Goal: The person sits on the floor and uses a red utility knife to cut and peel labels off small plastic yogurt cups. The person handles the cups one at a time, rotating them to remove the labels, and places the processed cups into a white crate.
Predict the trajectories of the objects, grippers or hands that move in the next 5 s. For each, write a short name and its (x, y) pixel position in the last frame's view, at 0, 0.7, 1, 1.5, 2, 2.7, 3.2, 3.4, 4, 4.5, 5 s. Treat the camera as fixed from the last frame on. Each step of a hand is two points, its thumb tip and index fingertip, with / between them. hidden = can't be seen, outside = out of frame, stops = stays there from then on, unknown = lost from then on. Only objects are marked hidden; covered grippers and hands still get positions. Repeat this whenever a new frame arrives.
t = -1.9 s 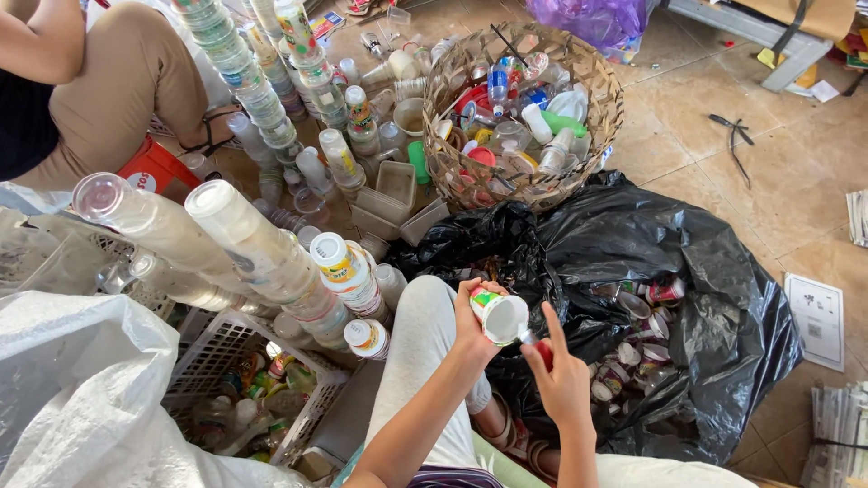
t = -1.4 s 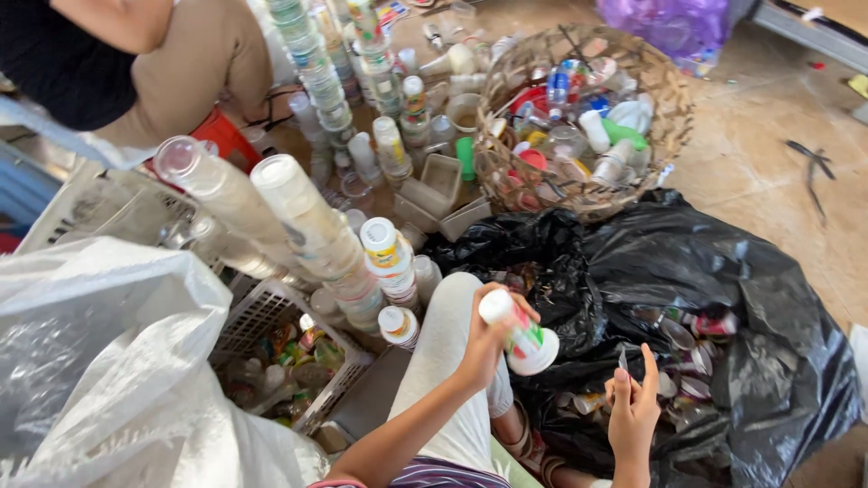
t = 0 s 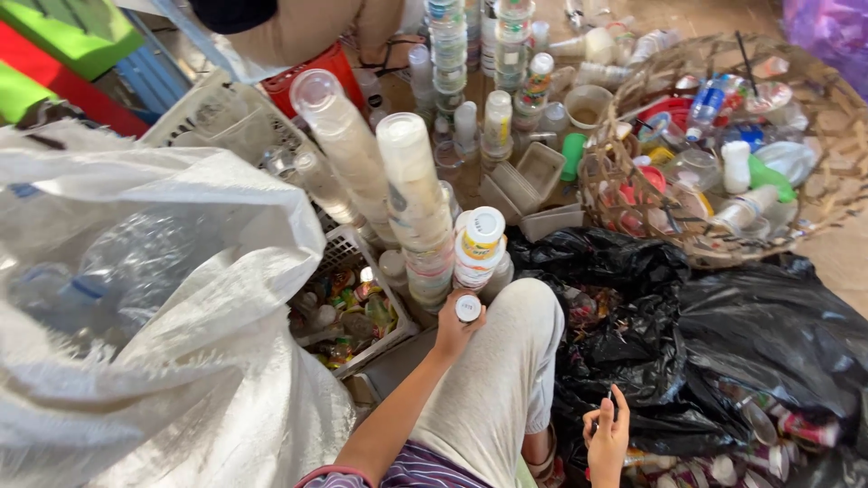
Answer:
white cup with green and red label: (467, 310) (500, 322) stops
red utility knife: (609, 407) (637, 425) outside outside outside outside outside outside outside outside (701, 462)
white cup with purple label: hidden hidden hidden hidden hidden (695, 464) (674, 456) (679, 461) (713, 458) (702, 395) (702, 386)
cup with yellow-orange label: hidden hidden hidden hidden (719, 442) outside outside outside outside stops
left hand: (485, 311)/(472, 293) (504, 354)/(497, 336) (586, 449)/(596, 443) (618, 459)/(626, 454) (605, 412)/(628, 391) (661, 471)/(698, 440) (671, 467)/(679, 437) (662, 450)/(668, 440) (667, 388)/(653, 399) (728, 393)/(728, 386) (683, 320)/(713, 346)
right hand: (610, 400)/(612, 386) (660, 407)/(651, 390) (697, 472)/(730, 450) outside outside (666, 471)/(717, 457) (660, 461)/outside (667, 463)/outside (695, 465)/outside outside (699, 461)/(697, 453)

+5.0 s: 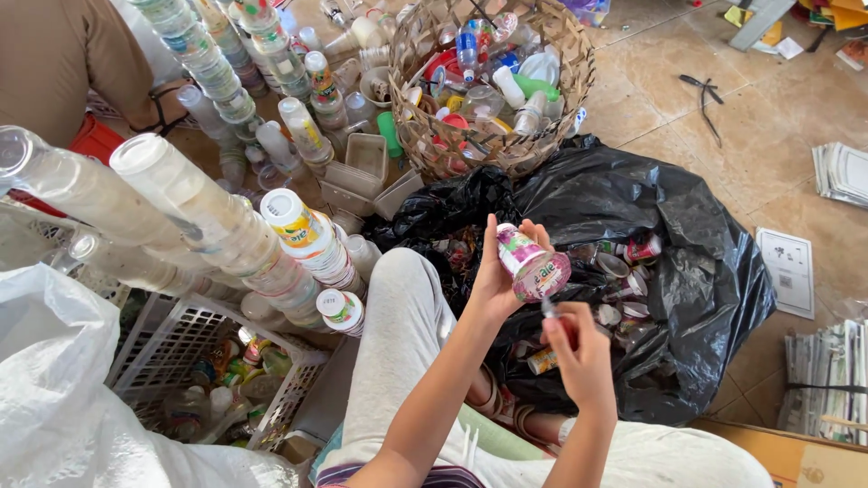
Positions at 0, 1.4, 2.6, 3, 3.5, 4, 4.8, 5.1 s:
red utility knife: (556, 321) (556, 344) (570, 340) (571, 338) (574, 336) (573, 337) (541, 328) (530, 320)
white cup with purple label: (529, 262) (511, 274) (518, 290) (519, 292) (516, 297) (520, 284) (493, 278) (479, 272)
left hand: (491, 218)/(519, 226) (496, 249)/(501, 234) (513, 266)/(507, 257) (516, 267)/(509, 263) (517, 273)/(514, 279) (495, 259)/(509, 257) (487, 255)/(484, 259) (480, 248)/(479, 255)
right hand: (552, 321)/(553, 317) (539, 341)/(545, 327) (548, 331)/(564, 314) (549, 327)/(561, 313) (553, 325)/(571, 314) (558, 336)/(573, 306) (526, 322)/(529, 302) (519, 313)/(517, 294)

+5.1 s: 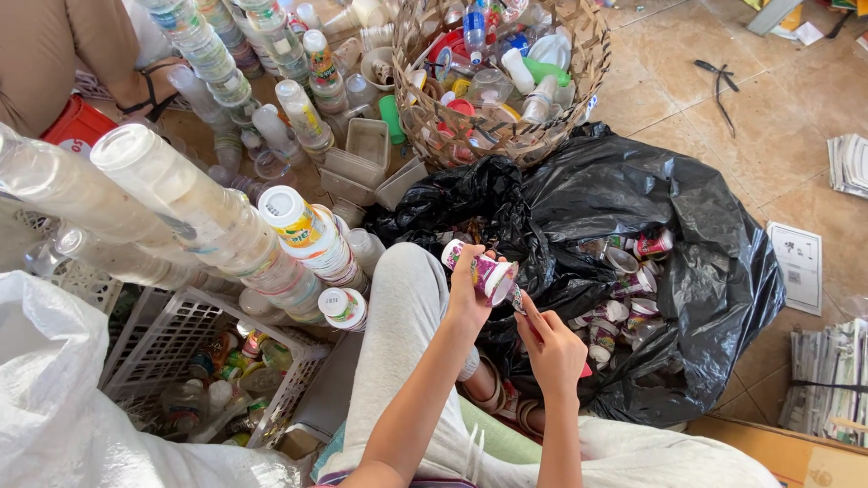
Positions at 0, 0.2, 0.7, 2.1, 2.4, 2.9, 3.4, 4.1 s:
red utility knife: (532, 321) (530, 315) (641, 300) (504, 281) (510, 290) (505, 304) (575, 277) (521, 262)
white cup with purple label: (480, 270) (480, 268) (437, 260) (448, 268) (458, 275) (459, 280) (445, 282) (446, 255)
left hand: (481, 246)/(480, 252) (482, 242)/(481, 250) (429, 241)/(436, 240) (434, 242)/(448, 248) (446, 251)/(457, 258) (444, 257)/(450, 267) (432, 257)/(436, 263) (425, 245)/(440, 234)
right hand: (520, 314)/(519, 294) (523, 306)/(521, 287) (621, 298)/(639, 282) (474, 278)/(485, 278) (490, 280)/(494, 288) (505, 288)/(492, 289) (549, 273)/(563, 278) (501, 249)/(507, 247)

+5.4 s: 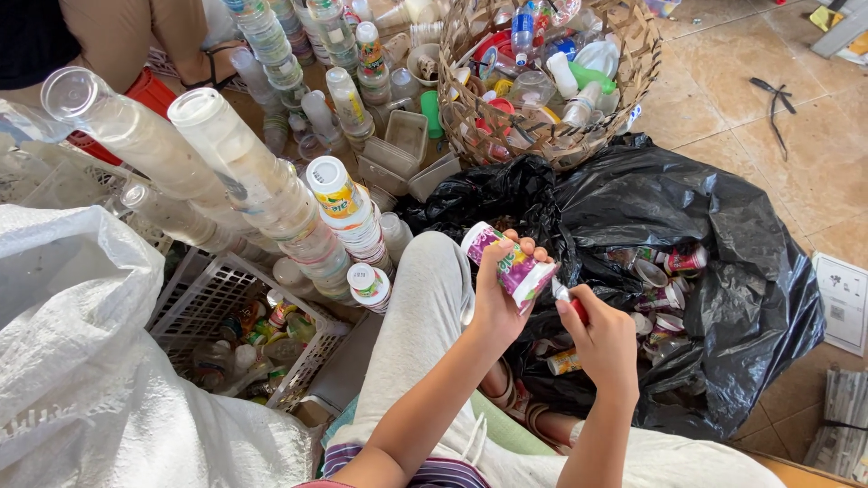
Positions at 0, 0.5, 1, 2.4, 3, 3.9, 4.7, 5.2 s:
red utility knife: (575, 308) (568, 323) (564, 321) (566, 328) (560, 329) (569, 308) (542, 287) (542, 281)
white cup with purple label: (509, 263) (508, 260) (506, 259) (515, 267) (509, 267) (514, 273) (491, 265) (491, 254)
left hand: (508, 246)/(508, 240) (503, 239)/(506, 233) (504, 239)/(506, 234) (518, 252)/(519, 241) (509, 252)/(512, 243) (516, 248)/(512, 251) (485, 237)/(493, 244) (482, 231)/(494, 237)
right hand: (559, 305)/(569, 302) (552, 323)/(565, 313) (550, 319)/(564, 314) (549, 328)/(563, 317) (542, 330)/(556, 316) (547, 305)/(564, 296) (524, 288)/(535, 276) (519, 271)/(523, 268)

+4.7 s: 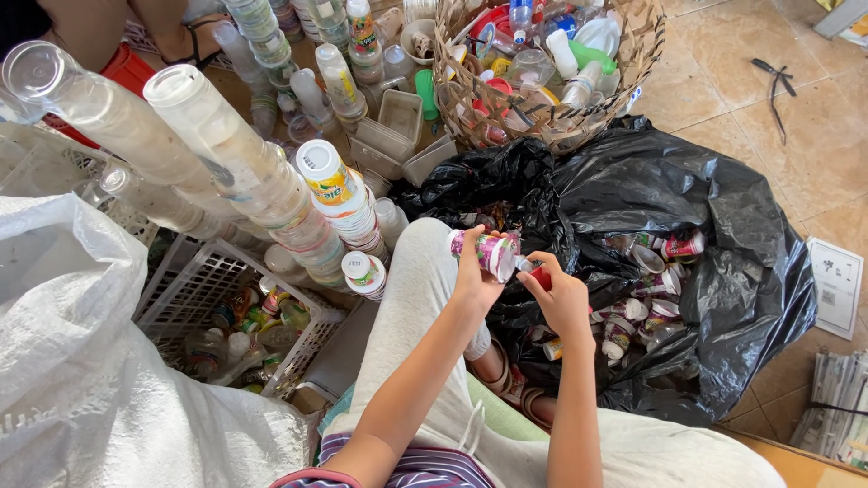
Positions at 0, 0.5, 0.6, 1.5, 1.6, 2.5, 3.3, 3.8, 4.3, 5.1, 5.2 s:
red utility knife: (538, 275) (539, 268) (539, 269) (601, 255) (609, 254) (535, 271) (533, 302) (535, 302) (535, 301) (535, 294) (535, 293)
white cup with purple label: (487, 252) (487, 241) (487, 241) (468, 247) (468, 250) (462, 233) (483, 246) stops
left hand: (481, 224)/(489, 232) (478, 218)/(490, 224) (480, 218)/(491, 224) (469, 227)/(469, 234) (466, 227)/(469, 234) (455, 215)/(462, 210) (478, 219)/(482, 215) (489, 228)/(486, 218) (487, 228)/(483, 213) (483, 233)/(479, 218) (483, 230)/(477, 219)
right hand: (520, 276)/(531, 264) (515, 258)/(520, 255) (517, 259)/(521, 256) (582, 237)/(585, 240) (581, 236)/(587, 237) (539, 240)/(521, 239) (515, 305)/(528, 296) (519, 304)/(530, 297) (517, 300)/(528, 292) (516, 294)/(526, 286) (517, 291)/(526, 283)

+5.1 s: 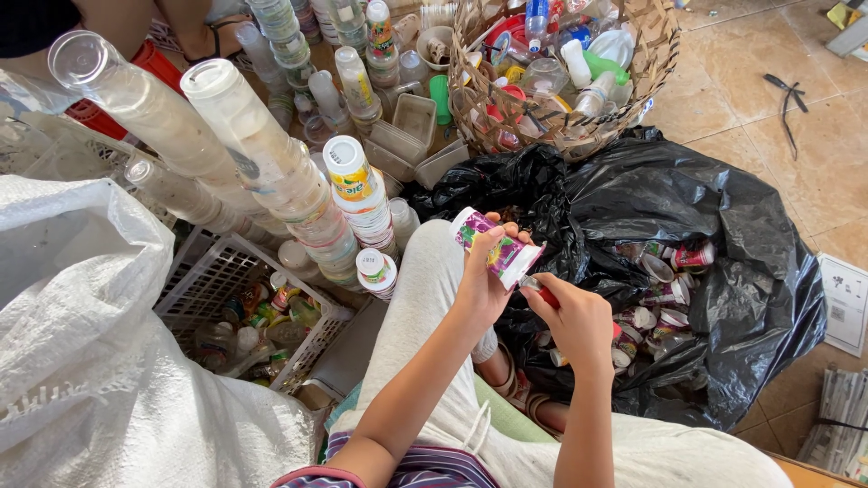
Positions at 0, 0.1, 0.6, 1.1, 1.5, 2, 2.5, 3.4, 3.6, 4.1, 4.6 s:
red utility knife: (545, 294) (545, 293) (544, 284) (565, 281) (543, 281) (608, 275) (563, 261) (524, 313) (597, 293) (553, 254) (546, 281)
white cup with purple label: (496, 248) (496, 248) (494, 246) (493, 250) (490, 250) (486, 259) (493, 243) (491, 255) (483, 254) (489, 245) (502, 271)
left hand: (496, 231)/(492, 217) (496, 229)/(490, 218) (498, 226)/(491, 227) (489, 222)/(498, 229) (487, 223)/(494, 231) (483, 226)/(490, 235) (473, 215)/(491, 219) (461, 225)/(479, 231) (455, 219)/(474, 227) (509, 253)/(476, 199) (539, 281)/(504, 265)
right hand: (526, 293)/(536, 286) (526, 291)/(536, 284) (524, 280)/(537, 275) (544, 276)/(547, 271) (528, 270)/(533, 269) (586, 252)/(591, 257) (548, 246)/(554, 236) (519, 277)/(515, 282) (581, 254)/(578, 263) (548, 239)/(544, 223) (549, 277)/(535, 253)

